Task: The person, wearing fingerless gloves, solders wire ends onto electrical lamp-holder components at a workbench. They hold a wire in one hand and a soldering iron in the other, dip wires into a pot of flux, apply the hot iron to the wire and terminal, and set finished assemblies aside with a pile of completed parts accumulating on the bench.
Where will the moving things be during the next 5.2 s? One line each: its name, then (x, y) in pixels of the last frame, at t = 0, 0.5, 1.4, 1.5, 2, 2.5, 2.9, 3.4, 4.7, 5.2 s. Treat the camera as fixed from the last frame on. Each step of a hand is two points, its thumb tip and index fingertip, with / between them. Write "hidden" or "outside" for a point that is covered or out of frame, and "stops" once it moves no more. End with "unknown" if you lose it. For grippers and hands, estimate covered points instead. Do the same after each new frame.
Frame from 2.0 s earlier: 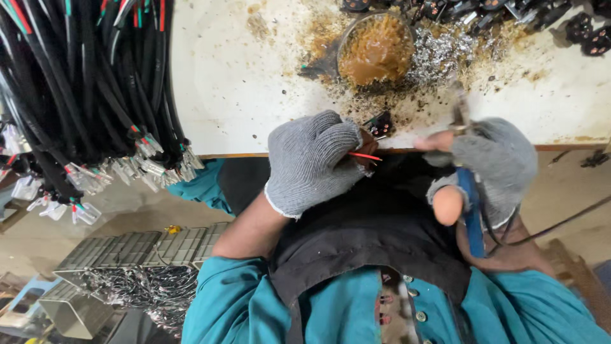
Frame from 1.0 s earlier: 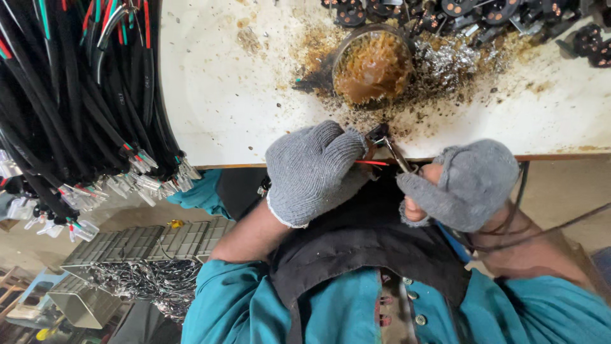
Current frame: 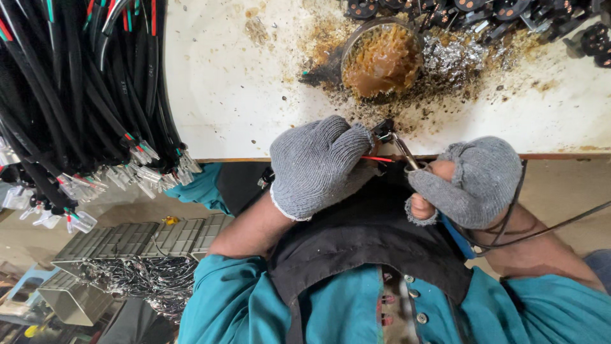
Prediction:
blue-handled soldering iron: (432, 193) (437, 203) (442, 204) (443, 205) (429, 201) (428, 201) (477, 193) (459, 170) (465, 187) (475, 182)
black cable with colored wires and lamp-holder disc: (363, 153) (363, 159) (362, 156) (363, 155) (369, 160) (365, 160) (367, 162) (368, 163) (364, 174) (360, 166)
left hand: (372, 166)/(361, 148) (370, 170)/(360, 152) (370, 171)/(361, 149) (375, 170)/(366, 149) (379, 175)/(367, 156) (376, 174)/(363, 155) (378, 177)/(365, 158) (379, 177)/(366, 159) (382, 191)/(370, 180) (382, 188)/(381, 182)
right hand: (409, 185)/(425, 197) (421, 203)/(415, 186) (418, 201)/(421, 187) (416, 201)/(421, 188) (412, 205)/(410, 200) (410, 207)/(417, 201) (444, 186)/(442, 182) (409, 161)/(407, 148) (397, 182)/(400, 168) (379, 169)/(396, 186)

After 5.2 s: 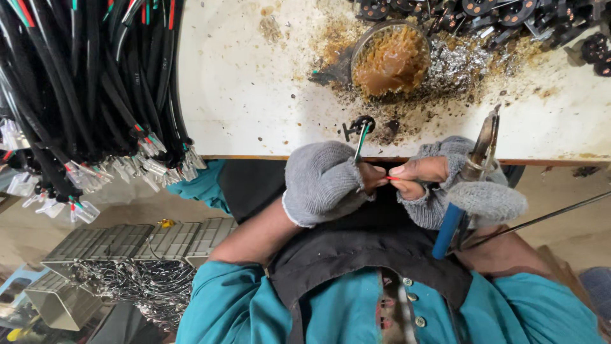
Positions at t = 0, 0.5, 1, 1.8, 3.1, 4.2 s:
blue-handled soldering iron: (468, 183) (507, 165) (481, 153) (478, 156) (487, 175) (436, 158)
black cable with colored wires and lamp-holder disc: (357, 164) (308, 90) (310, 75) (316, 73) (362, 169) (369, 139)
left hand: (379, 181)/(377, 174) (340, 111)/(315, 118) (345, 81)/(333, 83) (346, 84)/(330, 81) (369, 211)/(360, 199) (367, 151)/(365, 137)
right hand: (375, 171)/(392, 187) (436, 146)/(440, 144) (412, 145)/(418, 135) (411, 136)/(421, 131) (413, 160)/(419, 135) (395, 148)/(397, 138)

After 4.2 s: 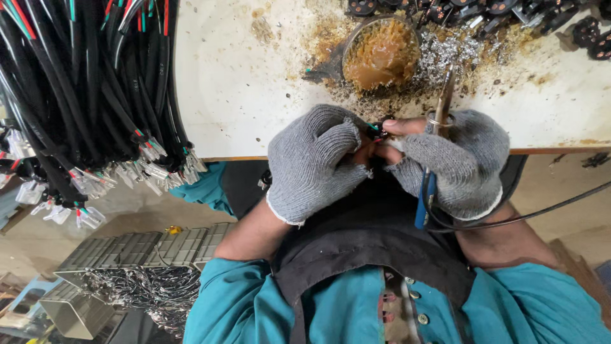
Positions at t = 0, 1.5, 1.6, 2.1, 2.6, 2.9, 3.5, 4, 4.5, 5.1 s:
blue-handled soldering iron: (433, 153) (438, 193) (432, 192) (438, 194) (443, 198) (442, 199) (433, 194) stops
left hand: (364, 149)/(361, 135) (371, 148)/(361, 142) (371, 152)/(363, 142) (369, 159)/(360, 147) (374, 143)/(358, 143) stops
right hand: (392, 145)/(393, 134) (415, 183)/(408, 171) (414, 193)/(403, 174) (410, 192)/(405, 176) (412, 196)/(414, 183) (411, 191)/(406, 178) (407, 188)/(404, 176) (418, 188)/(408, 174) (416, 187)/(405, 174) (406, 192)/(403, 175)

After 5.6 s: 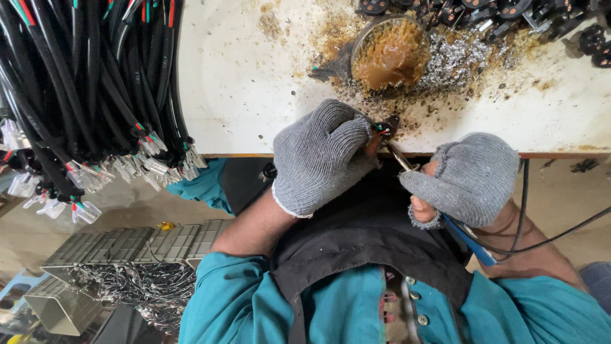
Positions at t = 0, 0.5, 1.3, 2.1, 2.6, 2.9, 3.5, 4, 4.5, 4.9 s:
blue-handled soldering iron: (437, 201) (438, 199) (436, 197) (436, 197) (437, 197) (440, 199) (446, 187) (471, 147) (499, 149) (448, 155)
right hand: (413, 193)/(406, 183) (408, 188)/(407, 176) (415, 189)/(410, 177) (417, 187)/(405, 174) (411, 192)/(409, 177) (421, 192)/(412, 178) (424, 164)/(439, 167) (417, 143)/(422, 143) (420, 139)/(425, 126) (401, 153)/(419, 149)

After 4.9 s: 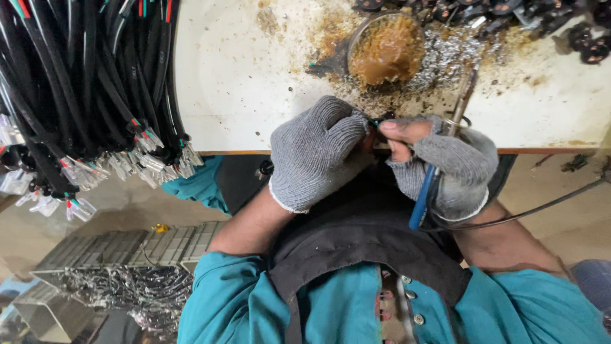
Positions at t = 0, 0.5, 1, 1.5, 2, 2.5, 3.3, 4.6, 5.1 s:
blue-handled soldering iron: (442, 151) outside (497, 140) (471, 149) (462, 121) (446, 130) (463, 140) (450, 153) (456, 148)
black lamp-holder disc with metal bracket: hidden hidden (427, 126) (415, 123) (410, 99) (409, 106) (407, 116) (399, 143) (401, 132)
left hand: (369, 144)/(363, 135) (373, 137)/(360, 138) (370, 138)/(362, 138) (373, 137)/(360, 140) (374, 146)/(362, 137) (373, 145)/(362, 132) (372, 145)/(363, 128) (377, 154)/(369, 131) (379, 150)/(369, 131)
right hand: (396, 149)/(414, 145) (534, 67)/(574, 48) (437, 123)/(454, 123) (408, 130)/(436, 126) (422, 114)/(451, 106) (417, 122)/(426, 121) (404, 121)/(419, 110) (392, 140)/(400, 133) (397, 137)/(429, 135)

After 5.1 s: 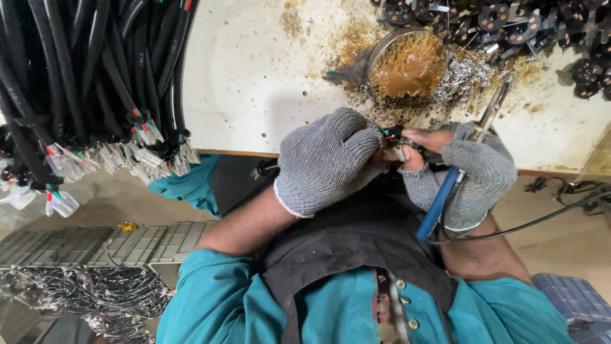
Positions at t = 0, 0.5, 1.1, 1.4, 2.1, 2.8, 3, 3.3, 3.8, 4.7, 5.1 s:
blue-handled soldering iron: (461, 164) (458, 165) (459, 168) (453, 169) (457, 175) (493, 164) (494, 169) (479, 163) (457, 169) (443, 154) (441, 152)
black cable with colored wires and lamp-holder disc: (378, 134) (379, 133) (379, 133) (380, 133) (380, 131) (432, 151) hidden hidden hidden hidden hidden
black lamp-holder disc with metal bracket: (409, 145) (407, 147) (408, 148) (407, 150) (411, 153) (438, 136) (447, 158) (407, 165) (399, 136) (392, 131) (390, 131)
left hand: (383, 161)/(376, 141) (383, 159)/(376, 143) (380, 160)/(375, 143) (382, 167)/(379, 140) (374, 165)/(373, 137) (346, 126)/(338, 142) unknown
right hand: (404, 150)/(435, 150) (405, 138)/(413, 140) (405, 146)/(415, 150) (407, 142)/(408, 137) (416, 149)/(416, 142) (427, 135)/(445, 121) (439, 153)/(438, 151) (420, 165)/(458, 140) (405, 149)/(419, 151) (395, 141)/(411, 146) (386, 135)/(408, 142)

